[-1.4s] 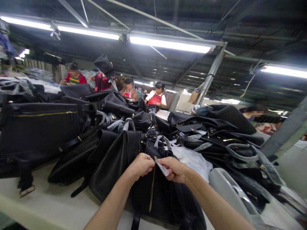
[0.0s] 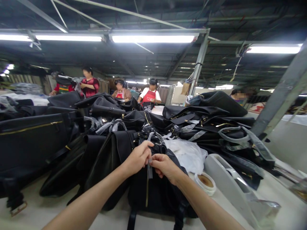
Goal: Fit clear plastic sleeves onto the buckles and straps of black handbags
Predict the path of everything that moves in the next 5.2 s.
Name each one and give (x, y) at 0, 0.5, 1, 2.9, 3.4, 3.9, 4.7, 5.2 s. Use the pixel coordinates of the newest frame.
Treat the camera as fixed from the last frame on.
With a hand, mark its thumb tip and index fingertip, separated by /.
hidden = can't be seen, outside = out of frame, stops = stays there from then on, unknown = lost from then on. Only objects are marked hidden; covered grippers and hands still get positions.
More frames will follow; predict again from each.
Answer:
black backpack with gold buckle: (156, 185) (156, 185) (156, 185) (159, 170) (164, 173) (163, 189) (182, 184) (180, 180)
left hand: (148, 151)/(153, 152) (144, 160)/(147, 165) (149, 160)/(147, 163) unknown
right hand: (150, 163)/(150, 164) (149, 164)/(150, 165) (149, 164)/(151, 166) (168, 120)/(167, 119) (185, 105)/(191, 110) (177, 123)/(185, 129) (226, 192)/(216, 190) (192, 168)/(189, 159)

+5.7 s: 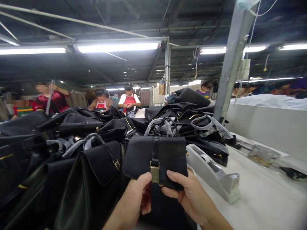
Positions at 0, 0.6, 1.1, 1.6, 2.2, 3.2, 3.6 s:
black backpack with gold buckle: (156, 185) (154, 186) (156, 175) (156, 175) (158, 175) (144, 174) (147, 172)
left hand: (154, 171)/(155, 190) (154, 180)/(138, 164) (153, 152)/(150, 157) (161, 174)/(145, 170) (156, 167)/(148, 178) (133, 120)/(132, 116) (134, 119)/(133, 117)
right hand: (165, 171)/(165, 165) (162, 172)/(158, 167) (162, 163)/(160, 158) (162, 167)/(158, 165) (164, 164)/(161, 160) (149, 159)/(145, 147) (150, 148)/(147, 145)

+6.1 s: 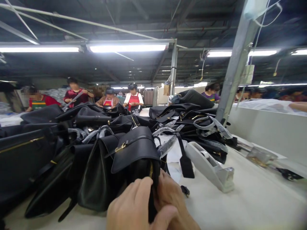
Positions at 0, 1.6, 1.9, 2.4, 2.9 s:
black backpack with gold buckle: (137, 174) (137, 164) (135, 166) (131, 160) (140, 164)
left hand: (163, 200)/(152, 190) (123, 143)/(127, 144) (111, 152)/(110, 151) (105, 156)/(114, 143) (122, 151)/(132, 140)
right hand: (157, 182)/(150, 177) (134, 188)/(132, 169) (134, 183)/(132, 164) unknown

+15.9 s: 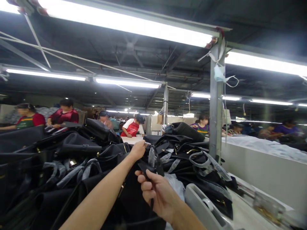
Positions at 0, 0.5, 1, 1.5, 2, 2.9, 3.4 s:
black backpack with gold buckle: (140, 195) (138, 198) (135, 197) (132, 195) (133, 194) (137, 193) (134, 188)
short black leather strap: (146, 175) (153, 173) (149, 169) (142, 169) (138, 167) (137, 171) (137, 169)
left hand: (149, 144)/(148, 148) (145, 156)/(143, 160) unknown
right hand: (143, 169)/(137, 174) (150, 157)/(148, 160) (141, 155)/(142, 157) (139, 170)/(139, 172) (142, 176)/(139, 175) (136, 181)/(137, 170) (137, 179)/(137, 170)

